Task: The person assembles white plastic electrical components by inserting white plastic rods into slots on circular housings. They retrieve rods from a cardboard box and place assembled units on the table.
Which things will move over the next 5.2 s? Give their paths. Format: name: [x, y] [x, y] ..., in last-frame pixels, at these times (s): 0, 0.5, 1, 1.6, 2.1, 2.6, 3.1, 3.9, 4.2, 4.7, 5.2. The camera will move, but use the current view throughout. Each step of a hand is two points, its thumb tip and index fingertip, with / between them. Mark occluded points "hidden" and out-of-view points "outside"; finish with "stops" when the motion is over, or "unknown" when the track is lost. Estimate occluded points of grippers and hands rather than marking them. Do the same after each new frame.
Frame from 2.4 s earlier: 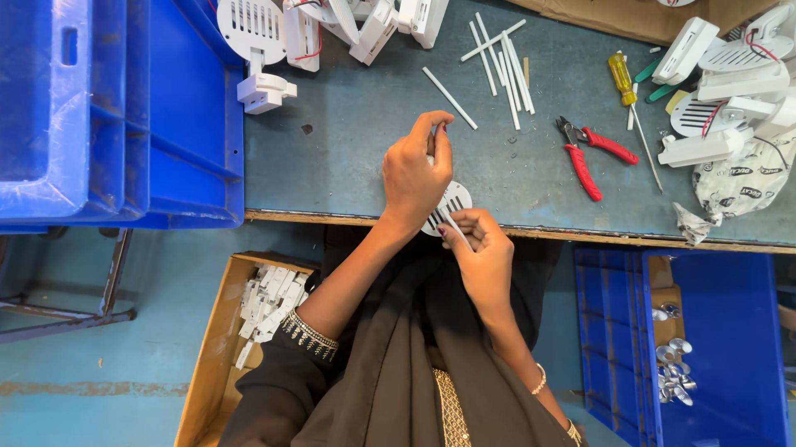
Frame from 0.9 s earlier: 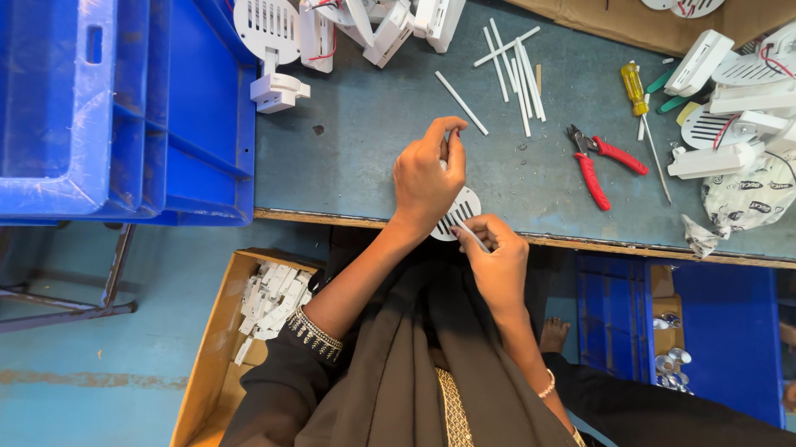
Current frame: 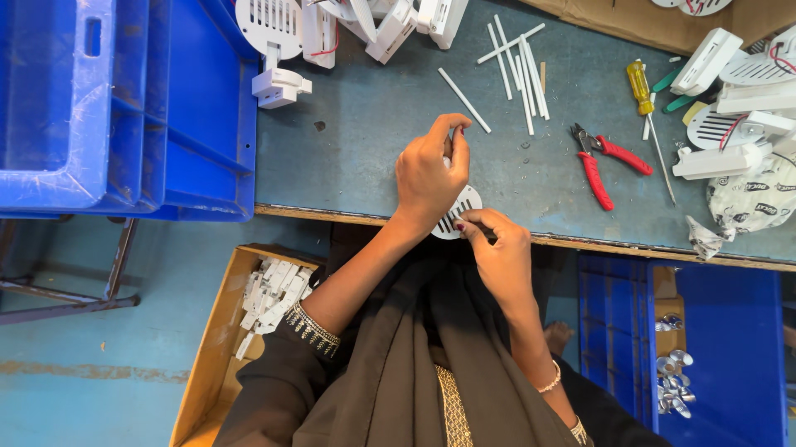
white slotted round housing with adapter: [458, 209] [459, 207] [459, 205] [458, 204] [461, 205] [458, 208] [458, 209] [524, 142] outside outside outside
left hand: [460, 133]/[464, 125] [458, 133]/[464, 126] [457, 133]/[462, 125] [458, 133]/[463, 127] [458, 134]/[463, 126] [458, 133]/[463, 127] [459, 136]/[463, 130] [431, 122]/[432, 96] [418, 139]/[422, 131] [432, 209]/[456, 174] outside/[453, 372]
right hand: [464, 225]/[462, 217] [463, 225]/[465, 217] [459, 222]/[465, 211] [456, 215]/[461, 211] [458, 225]/[465, 216] [476, 214]/[467, 206] [464, 224]/[468, 216] [553, 155]/[543, 155] outside [561, 80]/[570, 59] [505, 132]/[510, 100]

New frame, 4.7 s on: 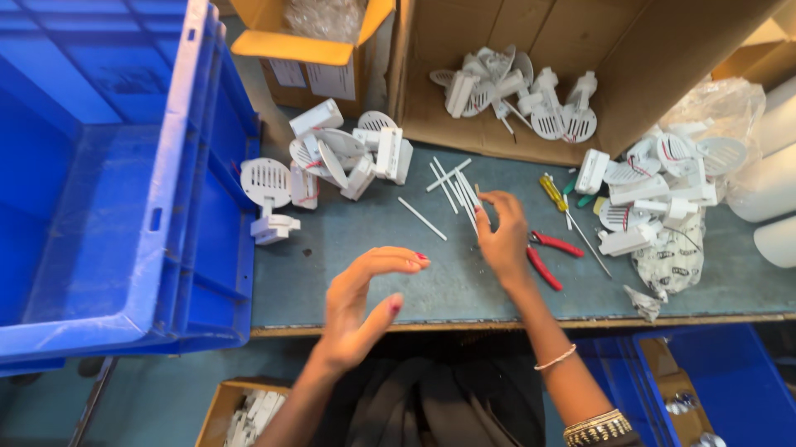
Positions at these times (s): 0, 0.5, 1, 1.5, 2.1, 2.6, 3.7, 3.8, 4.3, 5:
white slotted round housing with adapter: [267, 199] [267, 199] [267, 199] [267, 199] [359, 274] [397, 256] [425, 276] [424, 275] stops
white plastic rod: [423, 219] [423, 219] [437, 228] [429, 241] [486, 263] [479, 276] [531, 267] [534, 265] [518, 266] [493, 263]
left hand: [396, 304]/[409, 277] outside/[418, 402] outside [332, 266]/[280, 222] [346, 280]/[342, 258] [364, 253]/[372, 250] [443, 265]/[448, 260] [447, 265]/[453, 261] stops
right hand: [480, 209]/[482, 195] [450, 248]/[448, 226] [449, 247]/[447, 240] [451, 247]/[448, 234] [457, 279]/[454, 273] [446, 274]/[438, 275] [519, 245]/[485, 245] [531, 240]/[489, 243] [487, 261]/[480, 254] [473, 258]/[465, 254]

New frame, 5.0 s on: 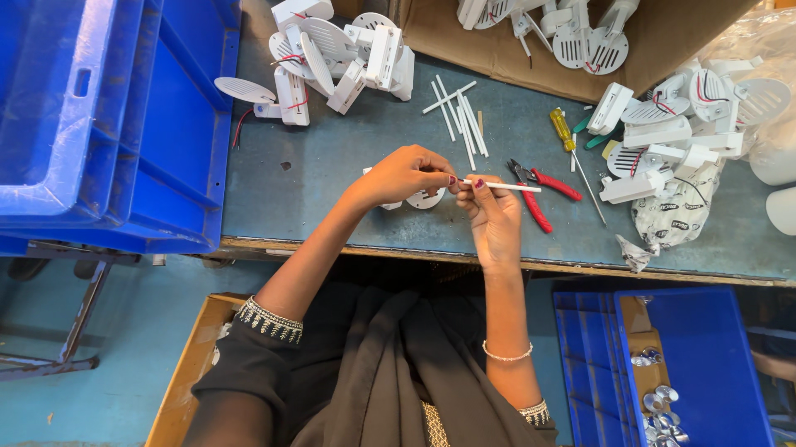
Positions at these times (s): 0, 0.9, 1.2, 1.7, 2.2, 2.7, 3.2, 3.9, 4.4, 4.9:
white plastic rod: [501, 185] [504, 162] [504, 159] [485, 170] [464, 172] [456, 168] [446, 159] [446, 174] [451, 175] [454, 172]
left hand: [451, 180]/[453, 189] [434, 183]/[452, 173] [436, 189]/[443, 184] [433, 194]/[448, 184] [410, 179]/[419, 149] [414, 174]/[432, 148] [410, 180]/[430, 156] [415, 183]/[434, 164] stops
right hand: [479, 182]/[470, 177] [470, 170]/[463, 171] [470, 172]/[464, 173] [451, 181]/[446, 179] [434, 183]/[430, 184] [433, 183]/[427, 183] [424, 182]/[424, 188] [440, 179]/[432, 182] [438, 184]/[432, 187] [436, 190]/[430, 186]

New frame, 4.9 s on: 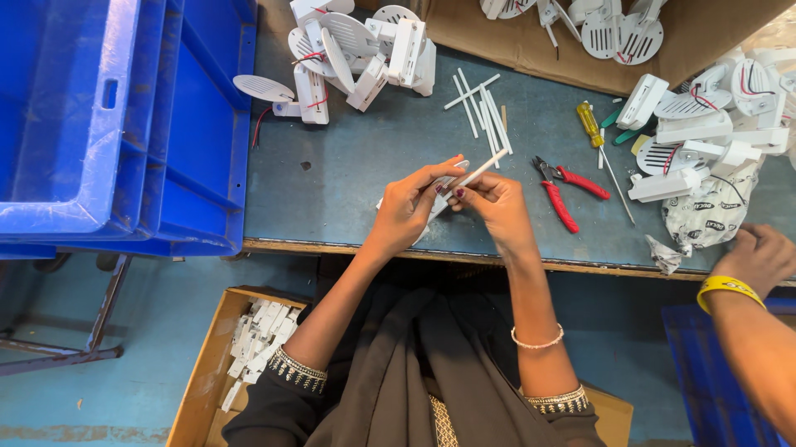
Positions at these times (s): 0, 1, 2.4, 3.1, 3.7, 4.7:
white slotted round housing with adapter: [438, 199] [438, 197] [445, 202] [464, 205] [451, 196] hidden
white plastic rod: [478, 171] [474, 180] [464, 190] [479, 199] [475, 187] hidden
left hand: [439, 184]/[459, 168] [438, 185]/[457, 172] [437, 187]/[459, 175] [449, 197]/[467, 191] [438, 186]/[453, 178] [362, 88]/[345, 60]
right hand: [459, 189]/[453, 186] [468, 190]/[460, 183] [465, 192]/[454, 188] [484, 196]/[474, 199] [514, 187]/[499, 172] unknown

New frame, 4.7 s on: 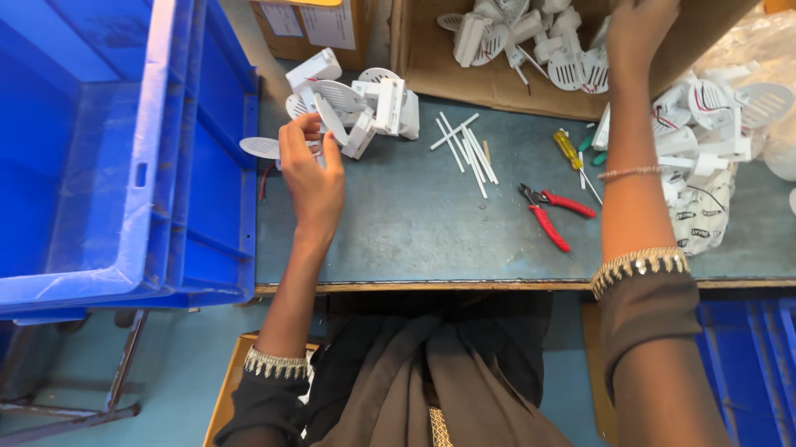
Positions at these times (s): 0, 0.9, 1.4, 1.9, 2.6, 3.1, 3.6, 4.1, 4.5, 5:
white slotted round housing with adapter: [327, 92] [328, 115] [435, 221] [435, 205] [436, 206] [435, 205] [435, 206] [448, 240] [438, 226] [424, 222]
white plastic rod: [479, 155] [479, 155] [482, 140] [556, 200] [546, 202] [545, 201] [539, 209] [514, 212] [508, 228] [493, 225]
left hand: [330, 136]/[312, 115] [308, 77]/[316, 76] [462, 199]/[465, 198] [494, 221]/[493, 221] [496, 226]/[495, 222] [494, 228]/[498, 222] [489, 226]/[494, 220] [448, 246]/[459, 218] [440, 237]/[435, 206] [433, 237]/[414, 209]

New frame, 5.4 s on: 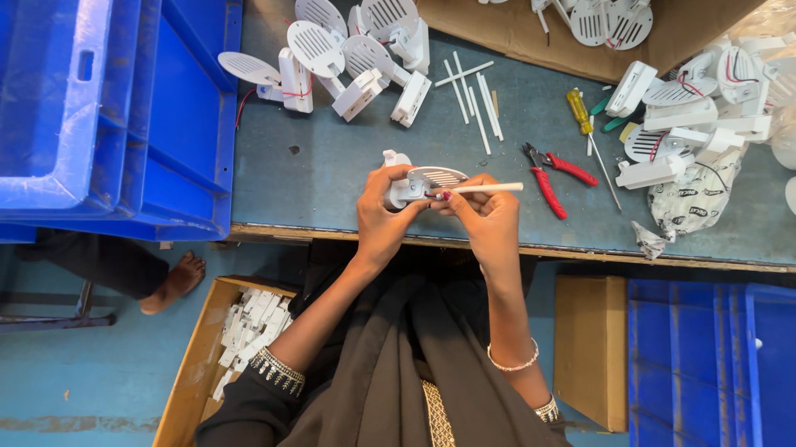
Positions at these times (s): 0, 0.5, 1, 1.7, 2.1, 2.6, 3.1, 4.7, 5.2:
white slotted round housing with adapter: [418, 183] [414, 182] [407, 176] [412, 177] [413, 175] [413, 178] [416, 177] [424, 163] hidden
white plastic rod: [480, 189] [477, 194] [456, 164] [451, 174] [449, 172] [450, 175] [455, 187] hidden hidden
left hand: [430, 201]/[410, 174] [428, 201]/[410, 173] [417, 195]/[400, 166] [419, 196]/[405, 168] [422, 196]/[407, 167] [424, 196]/[410, 166] [423, 197]/[411, 168] [429, 182]/[416, 153] unknown
right hand: [449, 190]/[450, 188] [441, 193]/[444, 185] [423, 181]/[427, 179] [420, 182]/[429, 178] [435, 176]/[433, 172] [446, 174]/[443, 168] [442, 188]/[441, 180] [505, 151]/[499, 158] [494, 148]/[505, 149]

